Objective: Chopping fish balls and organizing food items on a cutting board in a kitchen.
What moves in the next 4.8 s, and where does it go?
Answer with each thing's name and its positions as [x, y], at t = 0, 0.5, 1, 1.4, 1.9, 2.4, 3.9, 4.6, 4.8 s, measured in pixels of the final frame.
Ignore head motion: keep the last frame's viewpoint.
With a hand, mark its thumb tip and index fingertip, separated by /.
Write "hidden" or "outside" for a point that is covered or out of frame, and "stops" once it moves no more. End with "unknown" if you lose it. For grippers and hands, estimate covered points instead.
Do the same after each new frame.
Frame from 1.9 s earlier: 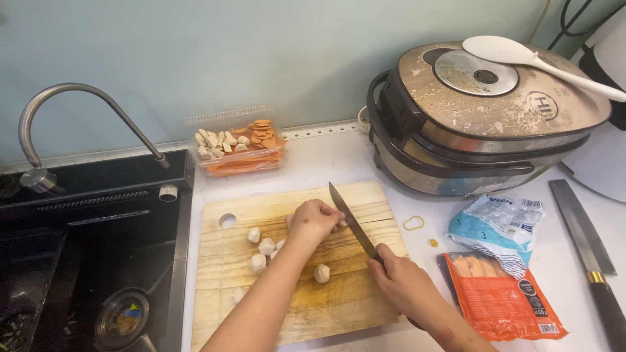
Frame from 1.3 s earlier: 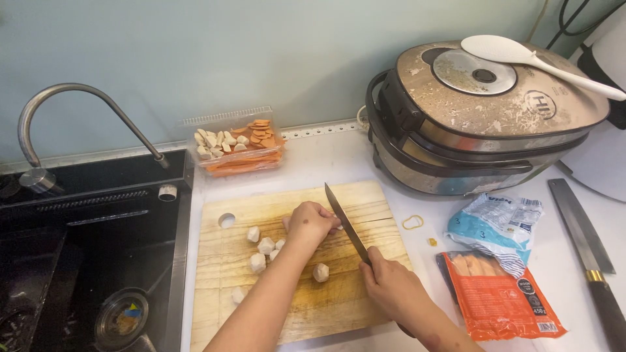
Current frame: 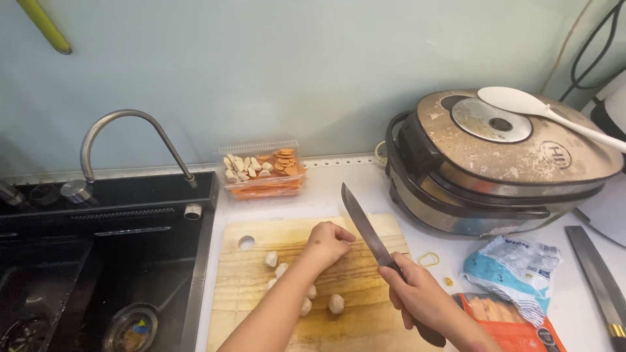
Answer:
kitchen knife with dark handle: [382, 255] [346, 251] [369, 237] [377, 231] [360, 234] [361, 234] [350, 273] [358, 278] [348, 278]
pale fish ball: [346, 243] [317, 235] [335, 230] [369, 265] hidden hidden hidden hidden hidden
pale fish ball: [271, 259] [271, 259] [271, 259] [271, 259] [271, 259] [271, 259] [322, 247] [320, 252] [320, 251]
left hand: [343, 247]/[347, 242] [322, 219]/[327, 216] [346, 232]/[346, 230] [369, 274]/[367, 266] [264, 165]/[265, 154] [266, 168]/[264, 160] [328, 250]/[321, 246] [320, 257]/[313, 252] [321, 259]/[311, 253]
right hand: [382, 269]/[385, 279] [348, 266]/[344, 270] [369, 251]/[365, 257] [374, 244]/[374, 252] [361, 251]/[360, 252] [359, 250]/[358, 250] [356, 291]/[366, 289] [366, 299]/[376, 296] [355, 296]/[364, 295]

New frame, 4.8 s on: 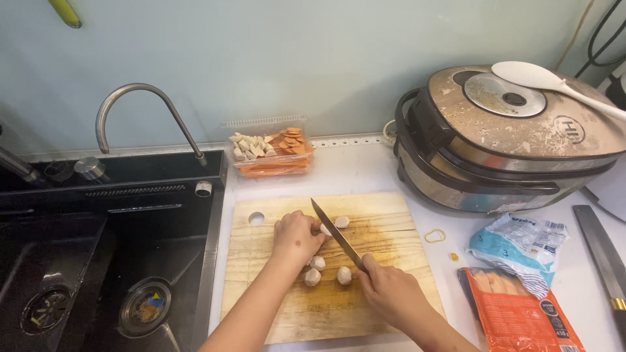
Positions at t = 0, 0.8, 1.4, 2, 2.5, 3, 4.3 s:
kitchen knife with dark handle: [353, 255] [347, 253] [375, 249] [375, 247] [374, 250] [392, 228] [360, 219]
pale fish ball: [326, 229] [325, 231] [336, 229] [348, 222] [341, 230] [364, 233] hidden
left hand: [327, 237]/[317, 232] [327, 238]/[318, 238] [333, 231]/[323, 212] [348, 223]/[340, 225] [339, 223]/[333, 224] [367, 250]/[365, 230] [283, 159]/[288, 145]
right hand: [360, 273]/[368, 272] [353, 267]/[363, 269] [382, 269]/[391, 271] [381, 263]/[390, 262] [375, 259]/[384, 256] [392, 240]/[394, 250] [362, 235]/[364, 245]

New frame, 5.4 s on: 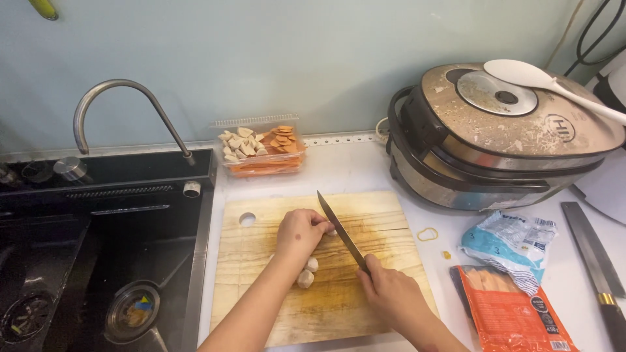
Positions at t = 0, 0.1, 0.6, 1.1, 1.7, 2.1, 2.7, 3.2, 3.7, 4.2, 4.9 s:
kitchen knife with dark handle: [356, 254] [354, 252] [347, 251] [360, 261] [359, 252] [341, 255] [346, 260] [372, 248] [364, 262] [355, 262] [386, 244]
pale fish ball: [331, 229] [330, 229] [332, 227] [340, 235] [314, 221] [316, 226] [320, 228] [342, 244] [344, 244] [341, 244] [350, 242]
left hand: [331, 225]/[327, 227] [331, 225]/[328, 228] [331, 228]/[322, 228] [345, 247]/[332, 234] [310, 219]/[307, 217] [311, 224]/[309, 228] [315, 227]/[305, 223] [341, 239]/[331, 236] [344, 243]/[335, 243] [344, 246]/[334, 245] [357, 257]/[344, 213]
right hand: [360, 273]/[370, 271] [358, 273]/[369, 271] [353, 269]/[363, 269] [365, 280]/[376, 280] [359, 266]/[367, 273] [343, 269]/[355, 269] [352, 273]/[359, 272] [369, 259]/[377, 270] [366, 275]/[377, 281] [355, 274]/[365, 277] [383, 257]/[391, 268]

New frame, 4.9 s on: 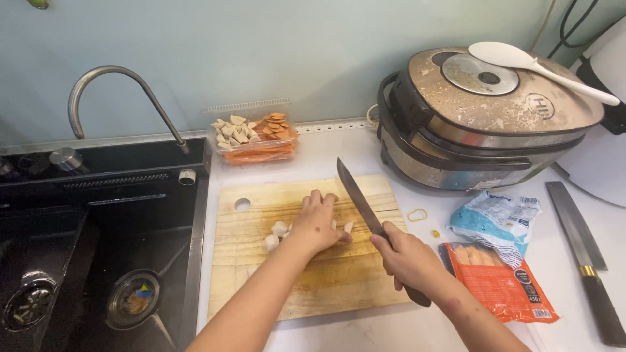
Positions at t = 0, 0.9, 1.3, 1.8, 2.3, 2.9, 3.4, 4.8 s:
kitchen knife with dark handle: [375, 226] [356, 217] [358, 212] [360, 229] [345, 234] [332, 228] [345, 242] [333, 233]
pale fish ball: [280, 229] [280, 229] [280, 229] [285, 201] [316, 205] [315, 203] [315, 204] [311, 213]
left hand: [348, 241]/[335, 199] [252, 131]/[256, 128] [277, 184]/[280, 176] [292, 207]/[284, 200] [315, 206]/[314, 206] [314, 205]/[309, 207] [314, 203]/[303, 212] [309, 212]/[304, 216]
right hand: [372, 238]/[380, 249] [360, 235]/[364, 233] [359, 229]/[361, 232] [359, 242]/[360, 251] [346, 249]/[359, 250] [333, 241]/[344, 244] [350, 257]/[359, 258] [335, 248]/[347, 247]

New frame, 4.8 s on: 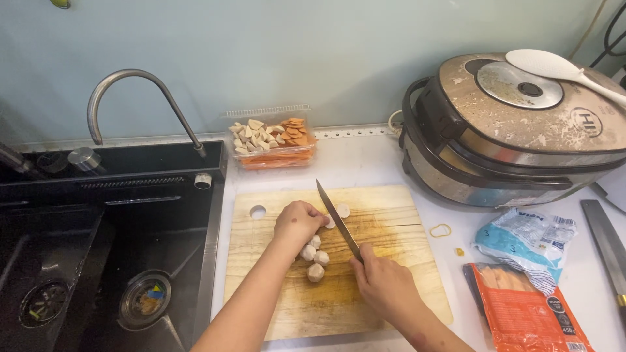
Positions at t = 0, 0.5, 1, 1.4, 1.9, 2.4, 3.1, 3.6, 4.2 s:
kitchen knife with dark handle: [352, 245] [346, 243] [372, 244] [364, 240] [365, 243] [390, 232] [378, 233] [372, 227] [381, 244]
pale fish ball: [330, 222] [329, 219] [333, 218] [339, 216] [340, 217] [360, 228] [319, 195] hidden hidden
pale fish ball: [314, 242] [314, 242] [314, 242] [314, 242] [314, 242] [314, 242] [314, 242] [314, 242] [321, 225]
left hand: [327, 221]/[321, 224] [324, 220]/[320, 225] [327, 213]/[323, 201] [341, 210]/[334, 211] [341, 211]/[333, 212] [357, 227]/[357, 215] [317, 198]/[322, 189] [284, 150]/[287, 133] [324, 236]/[325, 224]
right hand: [353, 261]/[366, 260] [350, 261]/[361, 262] [370, 261]/[382, 270] [366, 255]/[377, 252] [364, 253]/[374, 261] [388, 243]/[389, 254] [377, 247]/[378, 240] [370, 244]/[373, 244] [380, 257]/[383, 269]

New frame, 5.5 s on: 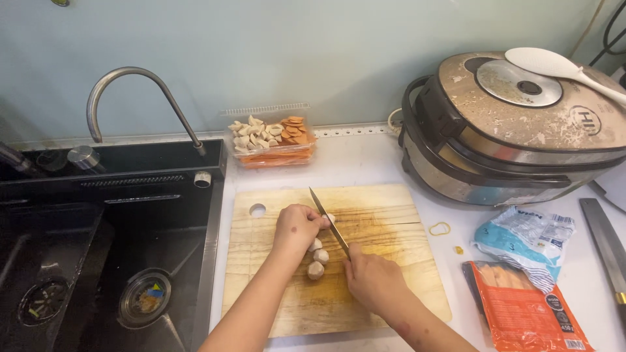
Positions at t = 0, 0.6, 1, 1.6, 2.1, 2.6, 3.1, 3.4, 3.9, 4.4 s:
kitchen knife with dark handle: [342, 243] [348, 251] [343, 253] [361, 259] [364, 246] [363, 248] [380, 233] [379, 234] [363, 230] [366, 226]
pale fish ball: [327, 221] [321, 224] [317, 224] [323, 223] [340, 220] [336, 219] [348, 217] hidden hidden hidden
left hand: [328, 222]/[322, 227] [318, 228]/[315, 224] [319, 225]/[313, 230] [320, 226]/[314, 218] [343, 219]/[334, 221] [336, 218]/[330, 218] [352, 234]/[352, 208] [340, 226]/[347, 223] [266, 129]/[275, 124] [311, 247]/[322, 241]
right hand: [346, 261]/[357, 262] [351, 269]/[362, 269] [345, 269]/[356, 271] [362, 277]/[369, 281] [367, 265]/[378, 265] [363, 262]/[373, 259] [378, 244]/[381, 254] [380, 246]/[383, 248] [369, 249]/[372, 237] [366, 245]/[367, 253]

